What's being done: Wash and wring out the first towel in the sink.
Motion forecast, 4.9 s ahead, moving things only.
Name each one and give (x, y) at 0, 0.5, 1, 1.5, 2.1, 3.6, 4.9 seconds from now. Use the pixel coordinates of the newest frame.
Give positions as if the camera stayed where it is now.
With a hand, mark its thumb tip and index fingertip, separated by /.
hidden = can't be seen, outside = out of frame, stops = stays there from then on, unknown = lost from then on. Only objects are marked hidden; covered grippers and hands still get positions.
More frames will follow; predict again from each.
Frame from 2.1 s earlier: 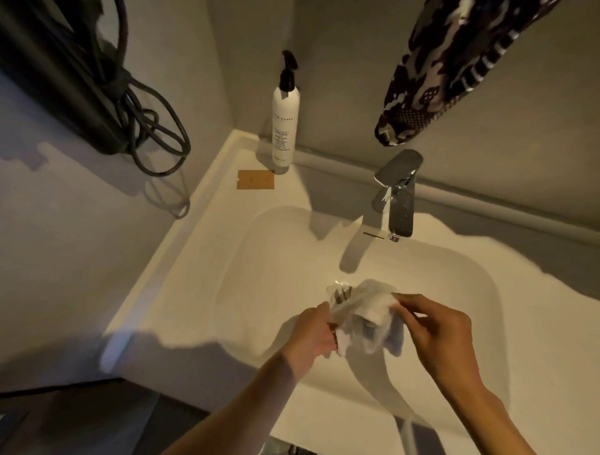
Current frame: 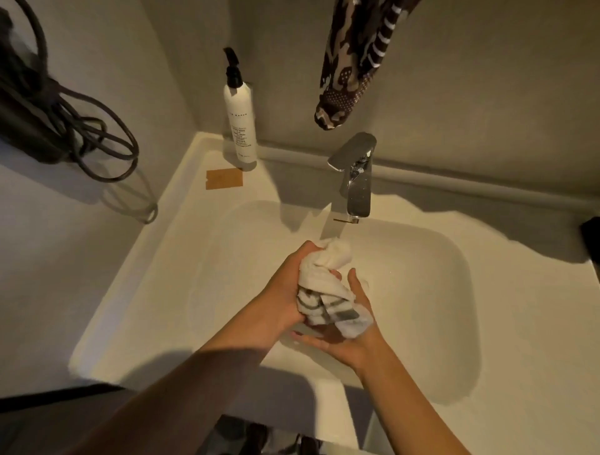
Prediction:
white towel with gray stripes: (328, 291) (331, 289) (328, 289) (330, 283) (333, 295) (301, 308) (321, 304)
left hand: (334, 255)/(328, 270) (333, 273)/(353, 265) (341, 261)/(341, 255) (318, 242)/(316, 231) (354, 246)/(352, 259) (296, 261)/(286, 267) (313, 265)/(318, 274)
right hand: (344, 276)/(310, 287) (320, 281)/(310, 297) (302, 294)/(306, 295) (353, 267)/(311, 271) (308, 299)/(302, 276) (308, 296)/(310, 290) (325, 315)/(329, 294)

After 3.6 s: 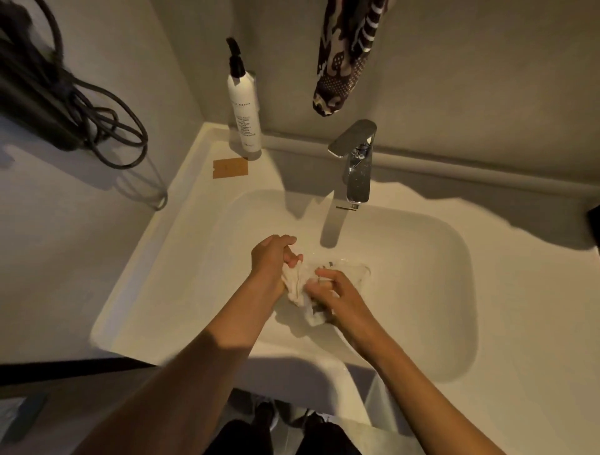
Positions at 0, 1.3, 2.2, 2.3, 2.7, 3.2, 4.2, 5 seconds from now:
white towel with gray stripes: (302, 289) (322, 287) (347, 253) (344, 245) (356, 242) (349, 240) (394, 199) (340, 267)
left hand: (298, 246)/(287, 250) (314, 250)/(319, 258) (316, 210)/(336, 227) (307, 202)/(335, 218) (353, 191)/(339, 222) (333, 207)/(325, 231) (428, 14)/(402, 52) (361, 201)/(359, 210)
right hand: (307, 277)/(311, 273) (326, 297)/(330, 278) (381, 246)/(357, 248) (383, 241)/(362, 247) (323, 252)/(319, 235) (330, 267)/(327, 260) (383, 309)/(398, 269) (355, 213)/(351, 241)

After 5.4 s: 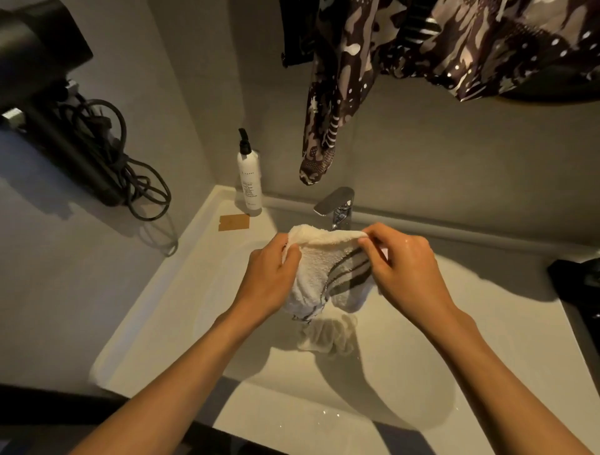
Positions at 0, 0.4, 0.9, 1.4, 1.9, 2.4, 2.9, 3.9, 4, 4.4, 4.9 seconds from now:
white towel with gray stripes: (325, 267) (338, 268) (344, 250) (340, 294) (330, 304) (334, 276) (347, 259) (367, 202) (382, 179) (411, 140) (337, 345)
left hand: (294, 243)/(289, 263) (286, 230)/(295, 236) (322, 217)/(335, 210) (308, 239)/(327, 240) (294, 277)/(300, 272) (266, 217)/(272, 218) (249, 204)/(261, 205) (277, 107)/(271, 95) (281, 48)/(284, 41) outside (289, 294)/(302, 313)
right hand: (363, 238)/(362, 247) (352, 193)/(341, 205) (455, 208)/(423, 205) (376, 277)/(336, 279) (386, 272)/(368, 289) (433, 275)/(442, 269) (451, 263)/(481, 280) (509, 193)/(505, 207) (530, 184)/(518, 208) (500, 137)/(460, 122) (348, 280)/(348, 271)

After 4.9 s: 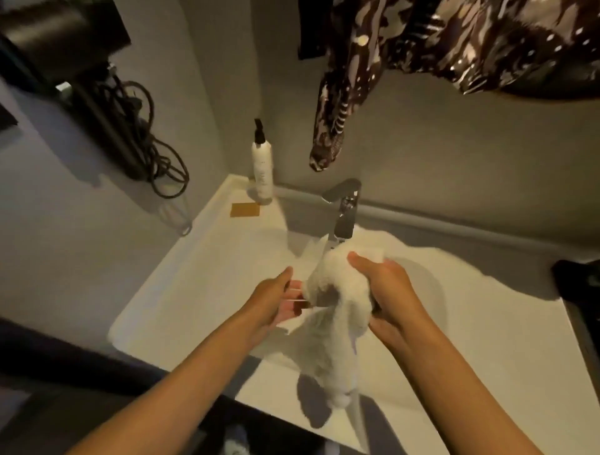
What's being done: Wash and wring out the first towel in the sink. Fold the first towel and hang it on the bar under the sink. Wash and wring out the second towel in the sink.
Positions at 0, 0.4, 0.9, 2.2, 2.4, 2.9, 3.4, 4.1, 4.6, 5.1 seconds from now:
white towel with gray stripes: (336, 314) (348, 362) outside outside outside outside outside hidden hidden hidden
white towel with gray stripes: (328, 321) (328, 321) (328, 321) (328, 321) (328, 321) (328, 321) (328, 321) (319, 315) (327, 284) (304, 300)
left hand: (294, 271)/(305, 291) (308, 306)/(358, 333) outside unknown
right hand: (349, 256)/(350, 249) (383, 331)/(373, 302) outside unknown

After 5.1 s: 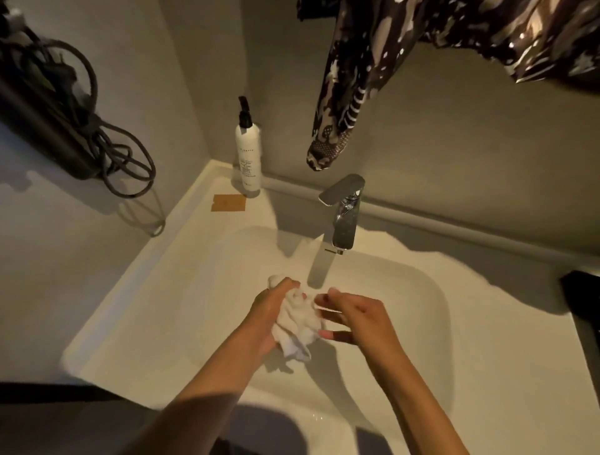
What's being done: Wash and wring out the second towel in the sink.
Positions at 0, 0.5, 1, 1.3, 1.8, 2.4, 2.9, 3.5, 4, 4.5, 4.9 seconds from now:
white towel with gray stripes: (296, 321) (309, 303) (316, 294) (310, 306) (305, 321) (297, 325) (288, 314) (296, 329) (321, 345) (331, 354) (296, 332)
left hand: (305, 282)/(306, 290) (324, 282)/(330, 280) (340, 286)/(332, 276) (332, 298)/(329, 284) (316, 317)/(316, 315) (316, 283)/(307, 297) (316, 293)/(308, 295) (306, 307)/(300, 310) (311, 303)/(315, 308) (317, 314)/(313, 313) (316, 316)/(314, 316)
right hand: (330, 294)/(320, 298) (310, 288)/(298, 278) (287, 305)/(292, 300) (290, 321)/(290, 319) (285, 338)/(288, 335) (303, 297)/(274, 304) (265, 328)/(273, 328) (275, 333)/(282, 334) (309, 367)/(316, 368) (314, 379)/(325, 381) (277, 346)/(278, 347)

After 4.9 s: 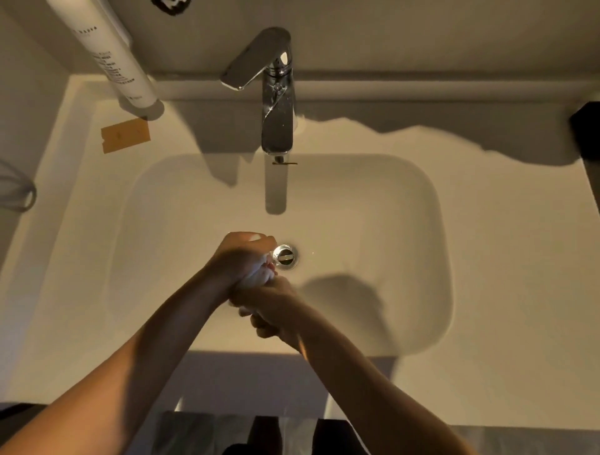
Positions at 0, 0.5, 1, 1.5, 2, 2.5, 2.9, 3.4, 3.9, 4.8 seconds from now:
white towel with gray stripes: (257, 275) (291, 225) (283, 159) (121, 184) hidden (227, 176) (237, 147) (266, 122) (260, 304) (283, 291)
left hand: (276, 249)/(276, 249) (281, 188)/(282, 201) (133, 146)/(178, 138) unknown
right hand: (233, 301)/(237, 301) (268, 258)/(282, 238) (350, 195)/(354, 171) (245, 252)/outside unknown

